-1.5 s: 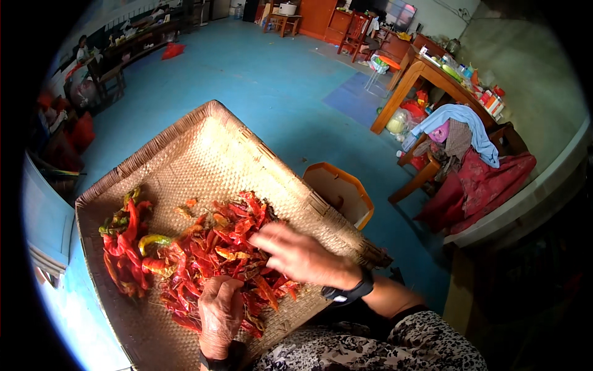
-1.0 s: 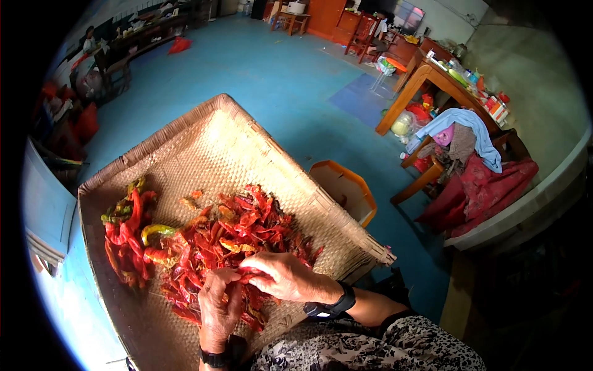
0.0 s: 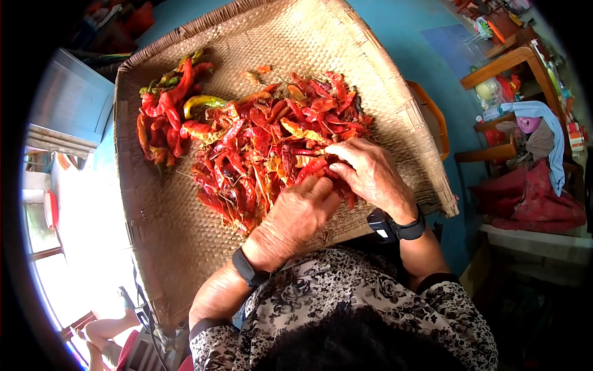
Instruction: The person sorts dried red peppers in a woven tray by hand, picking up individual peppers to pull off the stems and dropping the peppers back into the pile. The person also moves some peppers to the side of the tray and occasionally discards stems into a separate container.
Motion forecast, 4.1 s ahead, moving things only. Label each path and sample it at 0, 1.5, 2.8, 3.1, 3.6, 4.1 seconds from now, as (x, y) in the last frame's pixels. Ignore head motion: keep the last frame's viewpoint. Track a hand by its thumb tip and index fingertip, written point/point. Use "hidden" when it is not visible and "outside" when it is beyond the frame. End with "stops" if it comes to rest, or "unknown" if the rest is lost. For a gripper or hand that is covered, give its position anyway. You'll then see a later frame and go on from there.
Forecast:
thin red pepper with pale stem: hidden hidden (326, 125) (380, 88) hidden hidden
left hand: (324, 207)/(332, 195) (279, 188)/(274, 167) (272, 183)/(266, 165) (272, 184)/(267, 165) (287, 188)/(284, 170) (275, 182)/(269, 169)
right hand: (339, 163)/(332, 145) (335, 124)/(325, 100) (338, 127)/(336, 124) (390, 102)/(389, 91) (301, 188)/(304, 167) (397, 131)/(400, 120)

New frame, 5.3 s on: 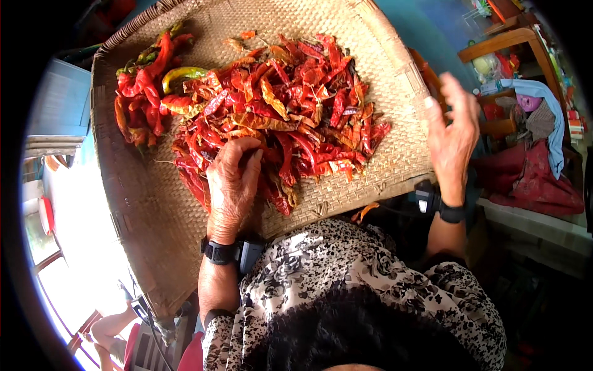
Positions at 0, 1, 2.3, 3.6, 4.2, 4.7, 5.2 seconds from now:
small dried orange pepper: (367, 211) (410, 164) hidden hidden hidden hidden hidden
wrinkled dried red pepper: hidden hidden hidden (314, 72) (366, 44) hidden hidden
left hand: (257, 151)/(255, 142) (252, 154)/(250, 146) (247, 133)/(245, 123) (249, 142)/(248, 135) (249, 143)/(250, 134) (247, 145)/(247, 136) (280, 116)/(289, 101)
right hand: (429, 94)/(436, 76) (414, 156)/(413, 152) (294, 126)/(286, 106) (333, 78)/(317, 64) (369, 48)/(366, 45) (380, 61)/(381, 49) (351, 76)/(352, 72)

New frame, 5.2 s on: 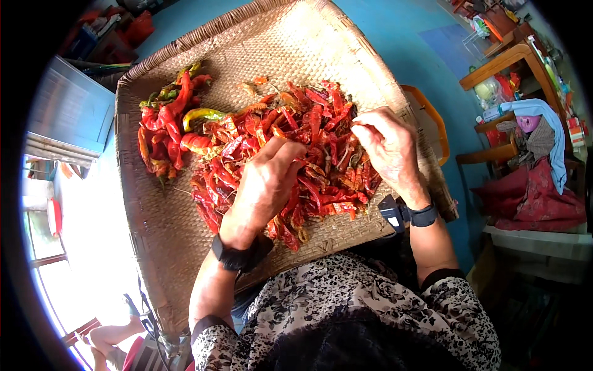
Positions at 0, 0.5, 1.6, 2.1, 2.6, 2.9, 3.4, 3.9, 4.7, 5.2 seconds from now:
orange-red pepper with long stem: (356, 125) (447, 95) hidden hidden hidden hidden hidden hidden hidden hidden
pointed dried red pepper: hidden hidden hidden hidden hidden (310, 141) (440, 95) hidden hidden hidden
left hand: (294, 160)/(302, 147) (285, 148)/(286, 137) (221, 126)/(217, 119) (302, 158)/(308, 136) (277, 120)/(286, 104) (292, 141)/(296, 126) (293, 157)/(290, 134) (291, 155)/(286, 151) (263, 151)/(266, 146) (292, 150)/(294, 144)
right hand: (357, 125)/(358, 121) (465, 102)/(465, 96) (386, 112)/(365, 101) (318, 152)/(312, 141) (444, 112)/(414, 86) (321, 150)/(320, 127) (450, 100)/(430, 89) (325, 151)/(323, 118) (421, 99)/(412, 93) (313, 165)/(308, 139)

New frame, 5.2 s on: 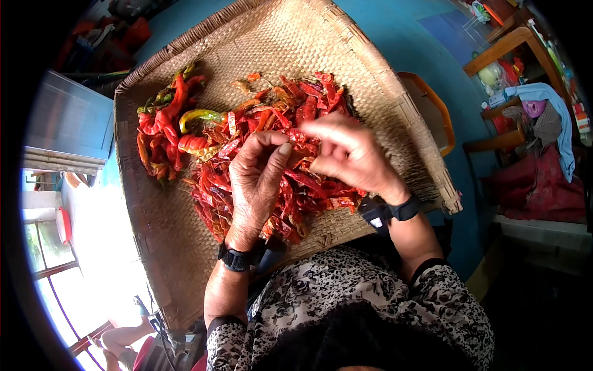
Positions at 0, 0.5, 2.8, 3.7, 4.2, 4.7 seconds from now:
small dried pepper with stem: (295, 138) (415, 77) hidden hidden hidden hidden
left hand: (285, 145)/(287, 139) (322, 157)/(309, 147) (330, 180)/(342, 166) (354, 194)/(359, 184) (332, 183)/(340, 169) (308, 158)/(303, 151)
right hand: (309, 159)/(302, 133) (443, 90)/(417, 74) (386, 96)/(378, 88) (372, 113)/(364, 107) (349, 116)/(343, 108) (316, 157)/(310, 140)

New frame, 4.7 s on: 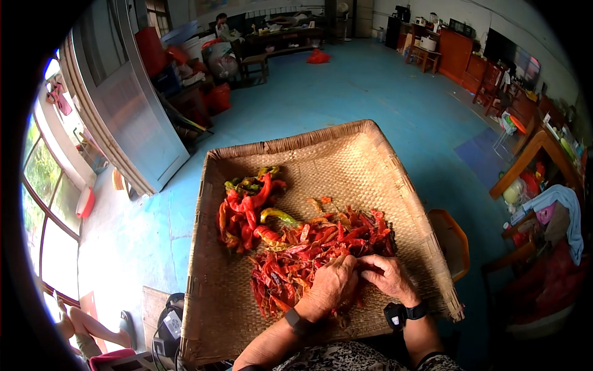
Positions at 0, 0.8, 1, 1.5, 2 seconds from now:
left hand: (354, 271)/(351, 265) (349, 253)/(354, 242) (352, 257)/(356, 247) (357, 271)/(360, 263) (361, 285)/(366, 260)
right hand: (360, 271)/(359, 259) (423, 232)/(412, 226) (380, 251)/(376, 240) (361, 268)/(358, 255) (371, 262)/(371, 258)

